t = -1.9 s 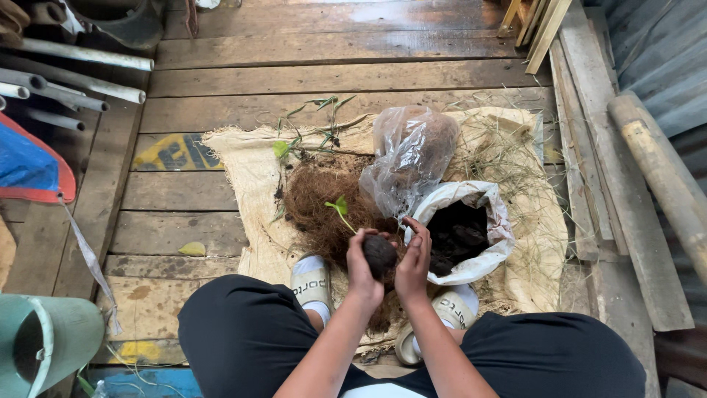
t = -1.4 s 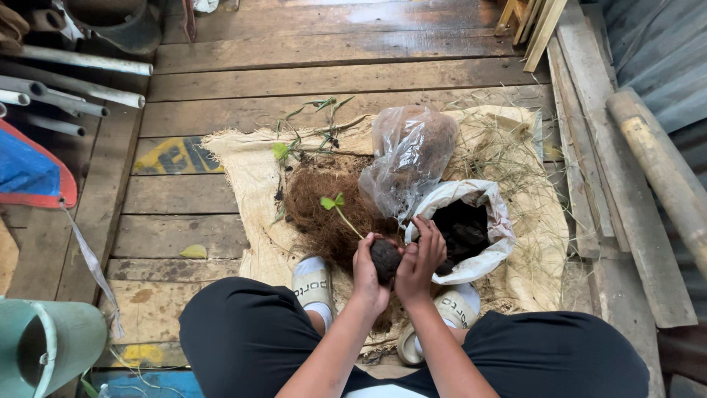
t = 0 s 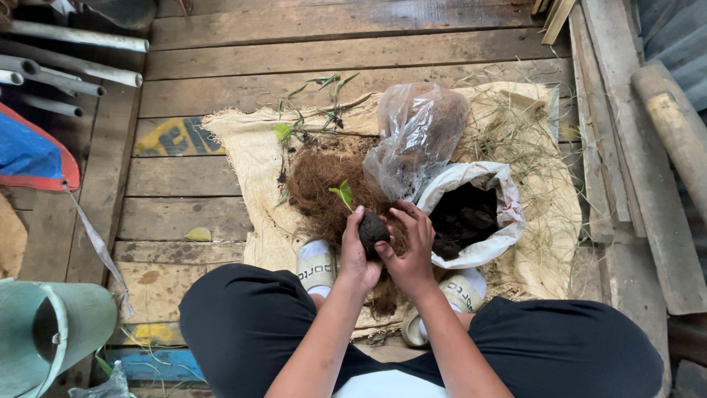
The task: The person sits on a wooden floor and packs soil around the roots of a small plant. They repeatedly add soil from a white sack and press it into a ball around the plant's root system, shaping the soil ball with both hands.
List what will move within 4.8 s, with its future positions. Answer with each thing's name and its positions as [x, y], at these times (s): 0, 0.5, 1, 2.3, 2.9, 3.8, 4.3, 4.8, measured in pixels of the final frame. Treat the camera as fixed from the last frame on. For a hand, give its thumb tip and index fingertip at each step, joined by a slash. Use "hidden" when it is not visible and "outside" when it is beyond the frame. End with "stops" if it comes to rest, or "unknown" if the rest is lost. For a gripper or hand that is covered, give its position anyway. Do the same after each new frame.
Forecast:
small green plant with dark soil ball: [373, 232] [382, 219] [378, 221] [386, 216] [382, 217] [375, 217] [389, 220] [386, 219]
left hand: [357, 208]/[372, 215] [369, 209]/[379, 205] [348, 209]/[378, 207] [387, 225]/[392, 211] [387, 228]/[383, 205] [371, 221]/[369, 202] [382, 224]/[378, 201] [379, 224]/[378, 202]
right hand: [372, 243]/[393, 208] [400, 223]/[400, 212] [380, 243]/[388, 211] [403, 224]/[402, 207] [396, 230]/[394, 218] [387, 243]/[384, 218] [401, 235]/[404, 216] [394, 236]/[392, 217]

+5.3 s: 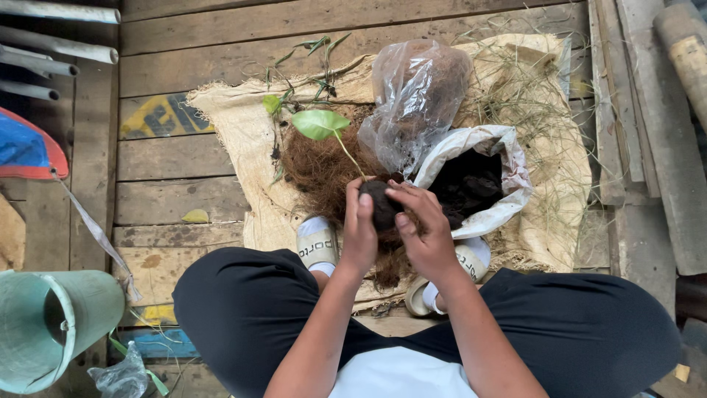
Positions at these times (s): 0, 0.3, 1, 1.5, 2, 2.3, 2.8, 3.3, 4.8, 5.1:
left hand: [364, 195]/[373, 181] [369, 199]/[381, 185] [367, 194]/[386, 188] [368, 194]/[385, 185] [367, 193]/[374, 184] [365, 194]/[378, 185] [357, 190]/[385, 192] stops
right hand: [394, 213]/[389, 190] [401, 208]/[398, 187] [378, 219]/[402, 183] [385, 216]/[401, 187] [395, 211]/[397, 190] [390, 212]/[395, 199] [401, 206]/[401, 194] [392, 216]/[398, 194] [381, 216]/[393, 196] [380, 219]/[383, 211]

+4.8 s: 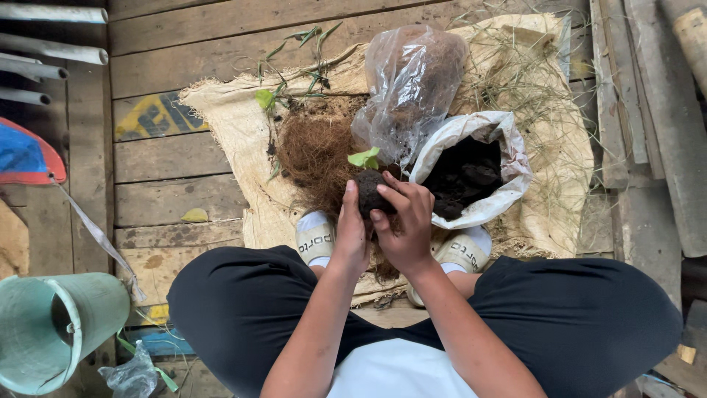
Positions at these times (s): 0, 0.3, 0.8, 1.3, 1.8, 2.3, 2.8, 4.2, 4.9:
small green plant with dark soil ball: [372, 192] [369, 192] [347, 187] [356, 196] [354, 201] [362, 202] [367, 204] [371, 203] [374, 205]
clump of dark soil: hidden hidden hidden hidden hidden [471, 163] [479, 157] [478, 162] [489, 158]
left hand: [347, 186]/[375, 184] [348, 185]/[377, 185] [330, 181]/[345, 175] [322, 183]/[345, 173] [315, 184]/[350, 184] [333, 183]/[358, 186] [340, 182]/[363, 185] [347, 178]/[369, 183] [353, 182]/[375, 185]
right hand: [371, 210]/[382, 189] [371, 213]/[373, 205] [363, 221]/[363, 195] [404, 178]/[401, 174] [458, 162]/[467, 152] [469, 175]/[483, 167] [476, 155]/[489, 152] [482, 157]/[484, 151] [501, 138]/[488, 142]

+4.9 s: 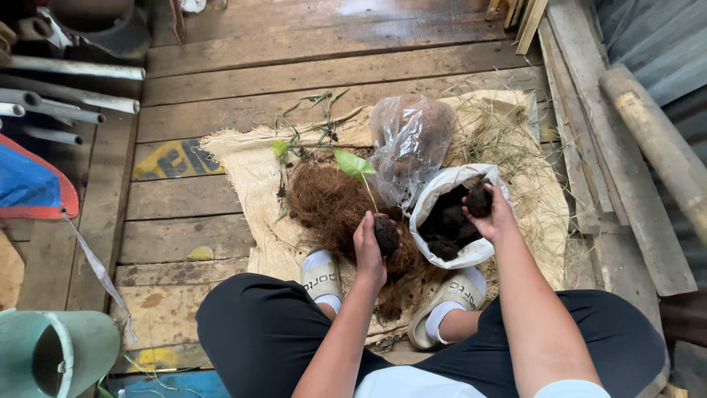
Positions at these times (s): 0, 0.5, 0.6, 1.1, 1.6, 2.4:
clump of dark soil: [478, 200] [473, 205] [470, 208] [469, 209] [467, 207] [463, 206]
right hand: [488, 183]/[476, 187] [481, 185]/[479, 193] [477, 189]/[476, 196] [474, 189]/[472, 197] [477, 189]/[467, 198] [471, 190]/[468, 191]

